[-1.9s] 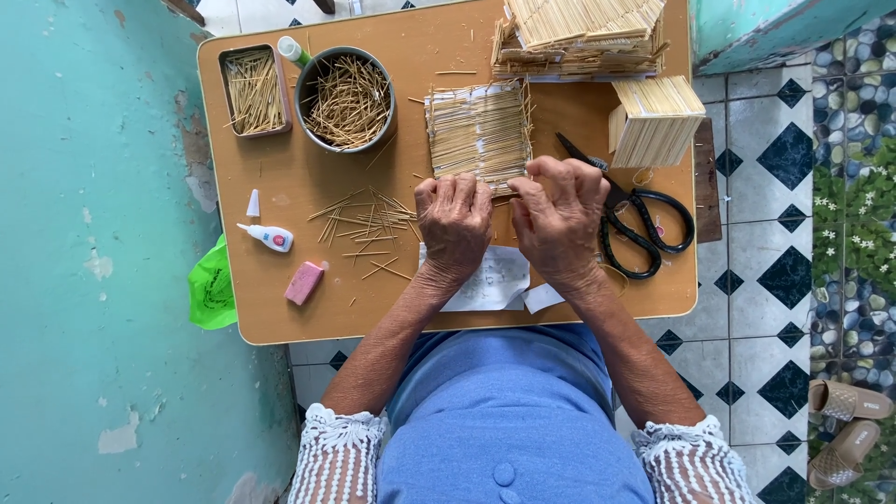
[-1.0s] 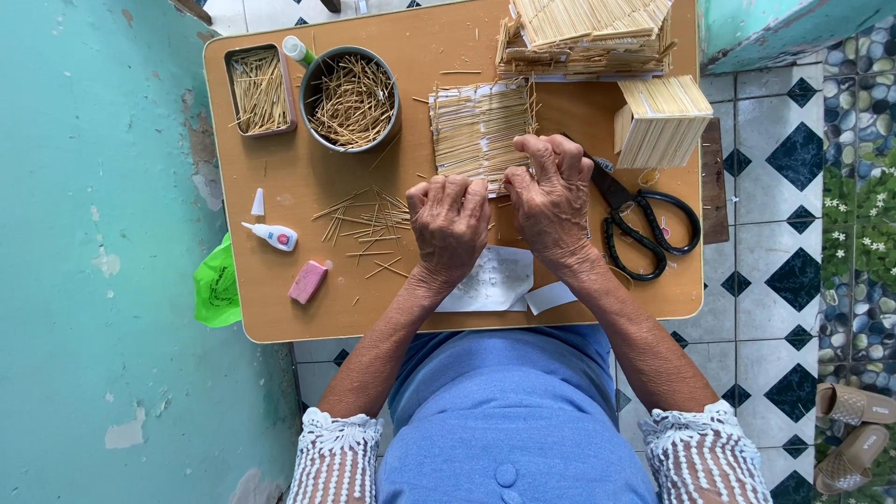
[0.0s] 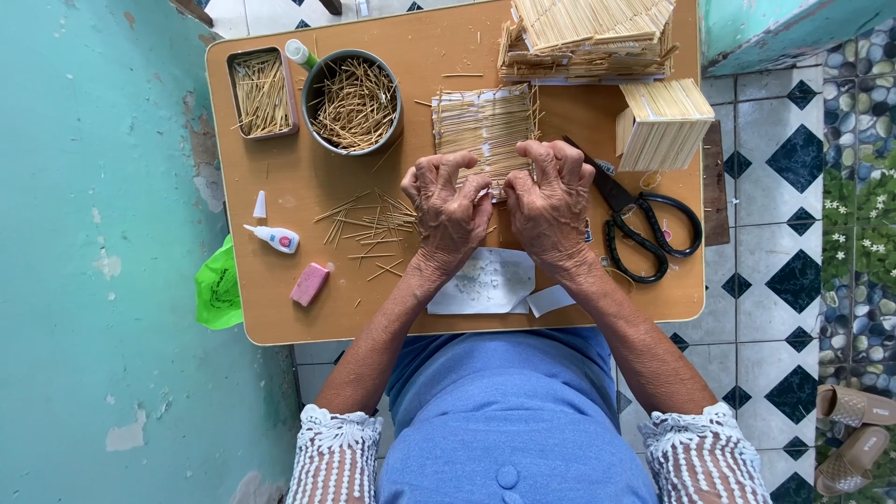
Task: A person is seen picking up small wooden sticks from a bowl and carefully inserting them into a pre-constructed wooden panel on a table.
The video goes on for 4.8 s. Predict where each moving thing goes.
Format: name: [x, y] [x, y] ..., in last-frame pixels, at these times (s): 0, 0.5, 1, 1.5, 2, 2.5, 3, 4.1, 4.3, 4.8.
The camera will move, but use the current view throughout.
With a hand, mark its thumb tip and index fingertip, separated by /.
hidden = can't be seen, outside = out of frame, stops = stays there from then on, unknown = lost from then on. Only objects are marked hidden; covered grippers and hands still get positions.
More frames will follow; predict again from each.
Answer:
left hand: [487, 198]/[486, 190] [491, 195]/[494, 188] [490, 193]/[491, 189] [491, 195]/[487, 192] [491, 194]/[489, 193] [491, 192]/[490, 193] [490, 195]/[492, 195] [492, 197]/[491, 189] [491, 196]/[491, 185] [477, 201]/[467, 182]
right hand: [510, 182]/[517, 190] [506, 185]/[514, 189] [514, 188]/[517, 190] [555, 200]/[551, 187] [551, 196]/[540, 196] [531, 205]/[524, 191] [530, 204]/[523, 188] [530, 207]/[524, 189] [533, 212]/[526, 197] [532, 320]/[537, 296]

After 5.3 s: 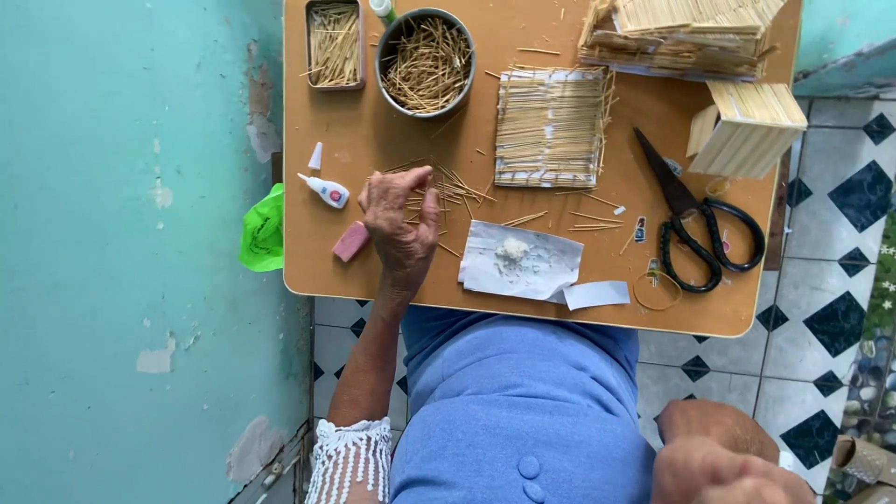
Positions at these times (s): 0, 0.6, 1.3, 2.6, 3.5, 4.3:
thin wooden stick: hidden hidden hidden [473, 199] [568, 237] [580, 187]
left hand: [431, 187]/[430, 170] [440, 193]/[429, 198] [435, 179]/[437, 174] [466, 194]/[466, 194] [560, 236]/[559, 246] [560, 186]/[561, 196]
right hand: [587, 441]/[572, 403] [478, 201]/[478, 206] [466, 188]/[467, 194] [479, 194]/[489, 200] [570, 236]/[574, 240] [599, 178]/[602, 182]

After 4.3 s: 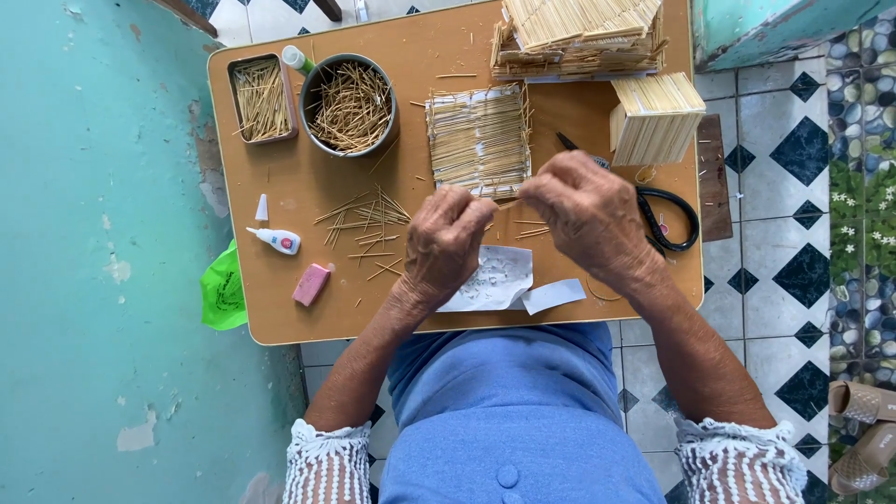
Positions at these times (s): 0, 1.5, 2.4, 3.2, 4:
thin wooden stick: [507, 204] [520, 177] hidden hidden hidden
left hand: [488, 207]/[491, 216] [490, 169]/[496, 178] [502, 171]/[497, 188] [502, 173]/[495, 188] [488, 176]/[497, 174]
right hand: [523, 194]/[528, 197] [540, 177]/[542, 181] [526, 207]/[532, 176] [511, 184]/[518, 187] [510, 186]/[522, 190]

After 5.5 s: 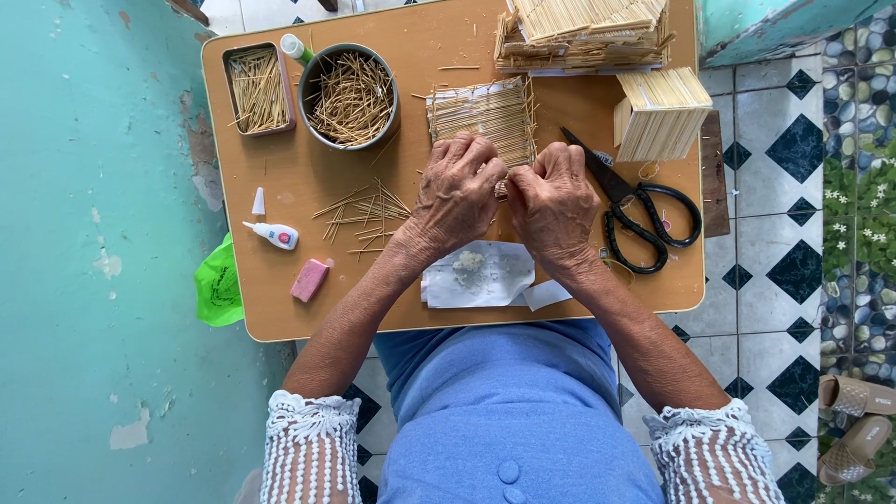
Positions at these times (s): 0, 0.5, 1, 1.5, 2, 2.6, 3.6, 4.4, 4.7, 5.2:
left hand: [489, 190]/[494, 180] [485, 186]/[500, 181] [491, 188]/[499, 181] [488, 186]/[498, 179] [487, 190]/[498, 161] [488, 192]/[488, 177] [485, 190]/[480, 184] [490, 172]/[487, 181] [502, 170]/[490, 178] [504, 167]/[491, 177]

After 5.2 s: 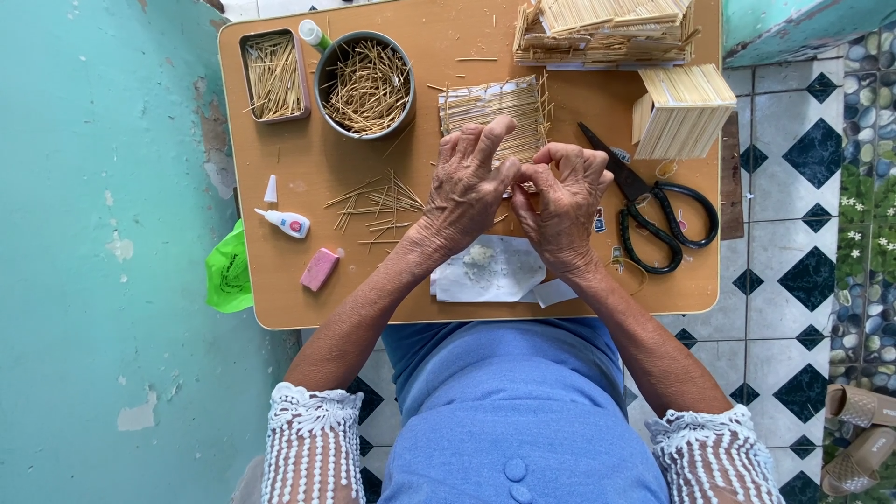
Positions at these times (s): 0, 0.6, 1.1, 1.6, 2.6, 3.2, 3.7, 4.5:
left hand: [520, 162]/[506, 172] [506, 170]/[505, 183] [508, 183]/[506, 189] [507, 182]/[510, 182] [507, 180]/[519, 155] stops
right hand: [517, 182]/[522, 183] [513, 179]/[522, 186] [518, 184]/[523, 188] [518, 175]/[524, 188] [553, 192]/[557, 189] [557, 196]/[553, 190] [559, 195]/[554, 185] [546, 185]/[554, 183]

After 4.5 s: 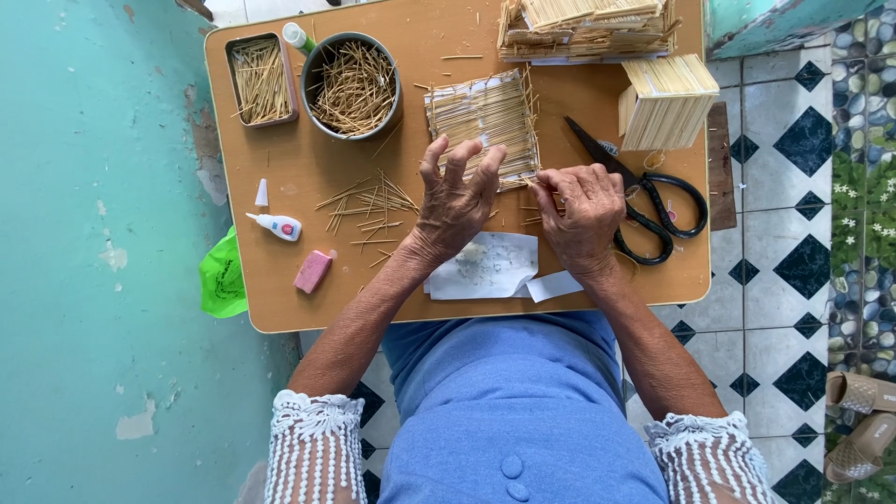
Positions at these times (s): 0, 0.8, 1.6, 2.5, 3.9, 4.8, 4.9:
left hand: [492, 172]/[505, 153] [483, 170]/[487, 171] [487, 164]/[500, 152] [481, 175]/[480, 182] [477, 189]/[479, 128] [508, 183]/[507, 154] [510, 183]/[509, 154]
right hand: [533, 179]/[541, 176] [532, 177]/[540, 174] [537, 177]/[539, 175] [540, 141]/[544, 140] [551, 165]/[556, 165] [557, 180]/[560, 180] [557, 182]/[561, 181]

